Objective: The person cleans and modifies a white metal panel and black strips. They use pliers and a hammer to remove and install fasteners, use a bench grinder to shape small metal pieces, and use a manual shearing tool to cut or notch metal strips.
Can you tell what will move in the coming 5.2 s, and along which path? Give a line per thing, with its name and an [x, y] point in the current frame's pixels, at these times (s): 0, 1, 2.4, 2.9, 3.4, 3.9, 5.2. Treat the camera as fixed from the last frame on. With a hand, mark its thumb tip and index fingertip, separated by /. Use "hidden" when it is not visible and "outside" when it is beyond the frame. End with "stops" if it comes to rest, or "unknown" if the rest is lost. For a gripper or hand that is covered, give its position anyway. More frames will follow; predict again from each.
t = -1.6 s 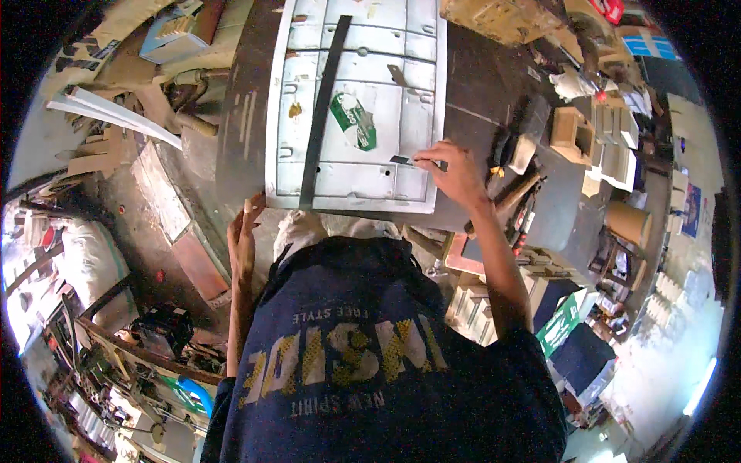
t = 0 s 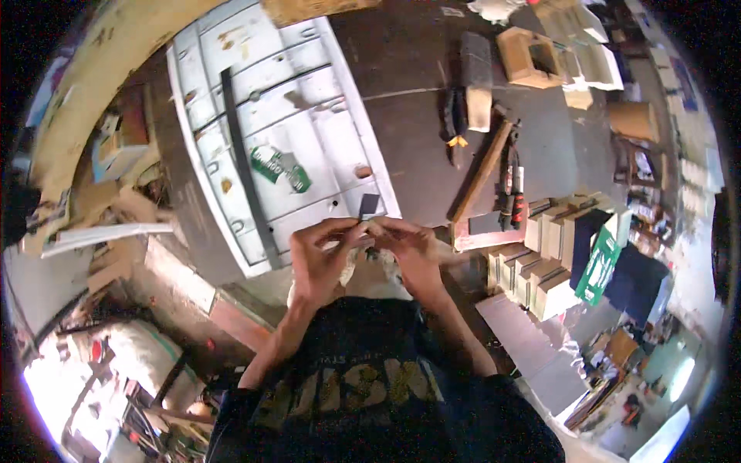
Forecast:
wooden block wrapped in black tape: [476, 79] hidden [395, 217] [385, 218] [464, 189] [374, 221] [367, 85]
left hand: [359, 229]/[355, 220] [341, 202]/[358, 191] [337, 200]/[340, 176] [203, 224]/[188, 213] [186, 210]/[178, 204] [187, 209]/[181, 206] [305, 206]/[301, 185]

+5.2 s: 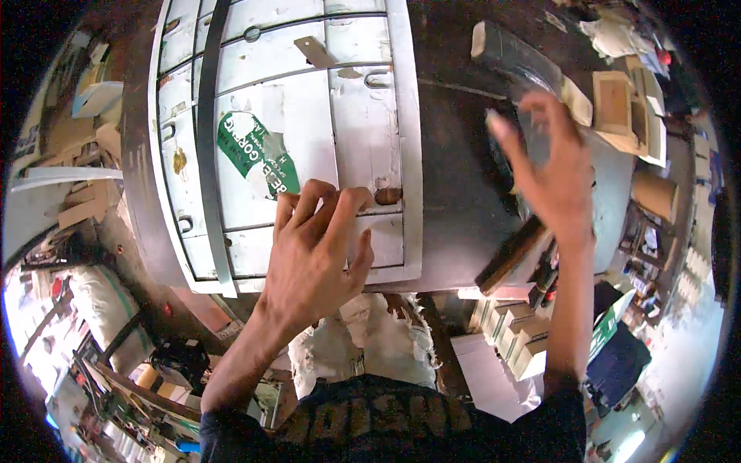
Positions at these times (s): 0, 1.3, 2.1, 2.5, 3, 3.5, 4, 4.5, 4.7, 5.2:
long dark steel strip: [206, 145] [206, 145] [206, 145] [206, 145] [206, 145] [206, 145] [206, 145] [206, 145] [231, 115] [424, 91]
hammer with wooden handle: [523, 243] [548, 278] [468, 282] [462, 282] [486, 274] [569, 251] stops
black-handled pliers with yellow band: [505, 168] [505, 168] [505, 168] [505, 168] [505, 168] [505, 168] [505, 168] [553, 139] [563, 153] [563, 153]
left hand: [357, 232]/[365, 197] [319, 229]/[295, 160] [356, 294]/[345, 259] [343, 286]/[343, 263] [343, 293]/[343, 271] [380, 333]/[345, 294] [387, 311]/[337, 251] [235, 277]/[212, 272] [214, 241]/[202, 231] [286, 324]/[281, 309]
right hand: [504, 116]/[536, 96] [551, 278]/[544, 260] [460, 281]/[455, 272] [457, 281]/[442, 286] [494, 277]/[472, 274] [593, 196]/[608, 190] [549, 153]/[566, 145] [541, 143]/[557, 128] [520, 172]/[537, 154] [678, 190]/[574, 103]

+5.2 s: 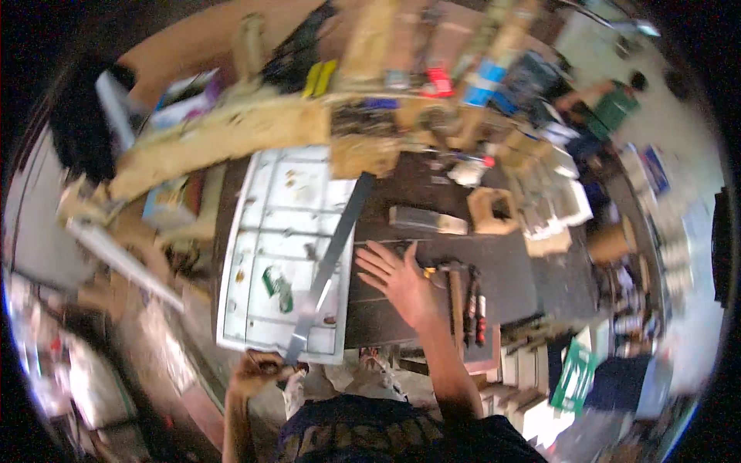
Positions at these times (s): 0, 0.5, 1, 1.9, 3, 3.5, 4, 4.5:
long dark steel strip: [330, 260] outside outside outside outside outside outside [228, 406]
left hand: [285, 375]/[282, 368] [341, 402]/[361, 397] outside outside outside outside outside [225, 379]/[219, 378]
right hand: [412, 247]/[370, 246] outside outside outside outside outside outside [348, 313]/[365, 296]

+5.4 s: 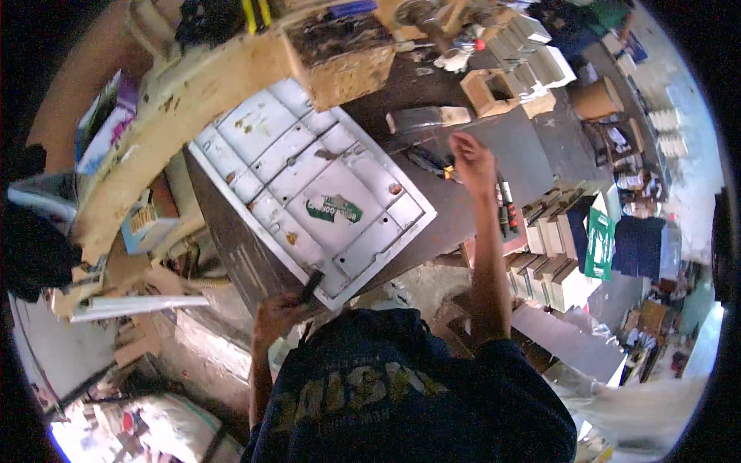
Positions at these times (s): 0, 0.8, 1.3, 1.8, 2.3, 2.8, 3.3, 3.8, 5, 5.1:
long dark steel strip: [303, 296] [291, 350] [293, 310] [299, 307] [300, 305] [302, 305] [301, 305] [300, 313] [294, 309] [295, 308]
small pointed metal blade: [325, 154] [353, 137] [399, 238] [389, 277] [352, 281] [357, 280] [374, 275] hidden [355, 286] [354, 285]
left hand: [300, 309]/[301, 294] [292, 311]/[291, 308] [300, 295]/[304, 282] [304, 292]/[308, 280] [304, 292]/[307, 283] [306, 292]/[308, 283] [306, 296]/[308, 286] [315, 306]/[309, 307] [309, 295]/[304, 293] [309, 295]/[304, 292]
right hand: [445, 145]/[444, 143] [338, 155]/[347, 148] [376, 248]/[371, 238] [368, 282]/[368, 274] [335, 280]/[341, 274] [337, 274]/[343, 269] [346, 270]/[352, 260] [343, 286]/[345, 281] [336, 289]/[329, 278] [334, 289]/[326, 279]

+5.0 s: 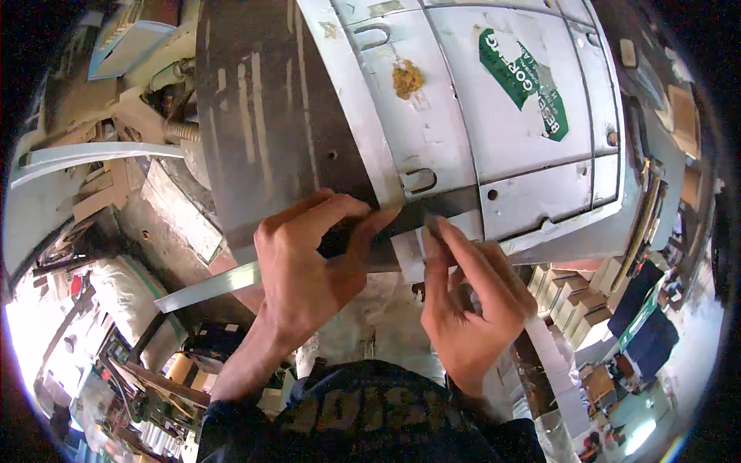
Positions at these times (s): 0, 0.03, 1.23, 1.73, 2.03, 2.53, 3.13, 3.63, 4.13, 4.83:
long dark steel strip: [324, 245] [326, 244] [179, 432] [160, 450] [183, 437] [267, 445] [250, 440] [244, 438] stops
shearing tool lever with chrome handle: hidden hidden hidden hidden [220, 427] [220, 427] [212, 444] [212, 453] outside [211, 462]
left hand: [369, 225]/[362, 216] [369, 225]/[362, 216] [187, 418]/[180, 423] [138, 443]/[152, 449] [159, 431]/[171, 434] [248, 443]/[255, 442] [230, 430]/[241, 430] [230, 429]/[237, 431] [231, 427]/[238, 429] [235, 437]/[247, 438]
right hand: [446, 245]/[450, 219] [442, 244]/[444, 217] [214, 451]/[199, 396] [96, 425]/[95, 415] [124, 405]/[124, 397] [147, 414]/[148, 412] outside outside outside [191, 459]/[185, 452]

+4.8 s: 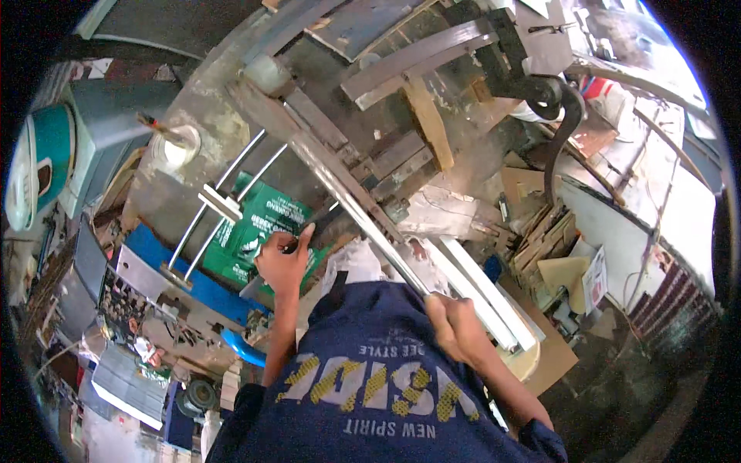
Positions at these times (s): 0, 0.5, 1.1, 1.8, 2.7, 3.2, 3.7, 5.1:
long dark steel strip: [295, 245] [285, 249] [286, 251] [280, 247] [260, 256] [554, 301] [532, 38] [441, 39]
shearing tool lever with chrome handle: [359, 214] [393, 273] stops
flat wooden stick: [428, 122] [426, 116] [417, 228] [445, 145] [429, 130] stops
curved dark iron cutter lever: [562, 137] [562, 137] [562, 137] [562, 137] [562, 137] [562, 137] [562, 137] [580, 136]
left hand: [310, 228]/[291, 239] [303, 223]/[293, 249] [297, 228]/[290, 248] [299, 227]/[287, 243] [261, 254]/[255, 276] [510, 306]/[483, 333] [540, 39]/[509, 41] [461, 39]/[465, 29]
right hand: [421, 294]/[428, 298] [435, 159]/[449, 145] [439, 274]/[453, 239] [440, 183]/[459, 169] [387, 143]/[390, 132] [620, 250]/[606, 261] [601, 220]/[592, 212] [629, 217]/[629, 204]

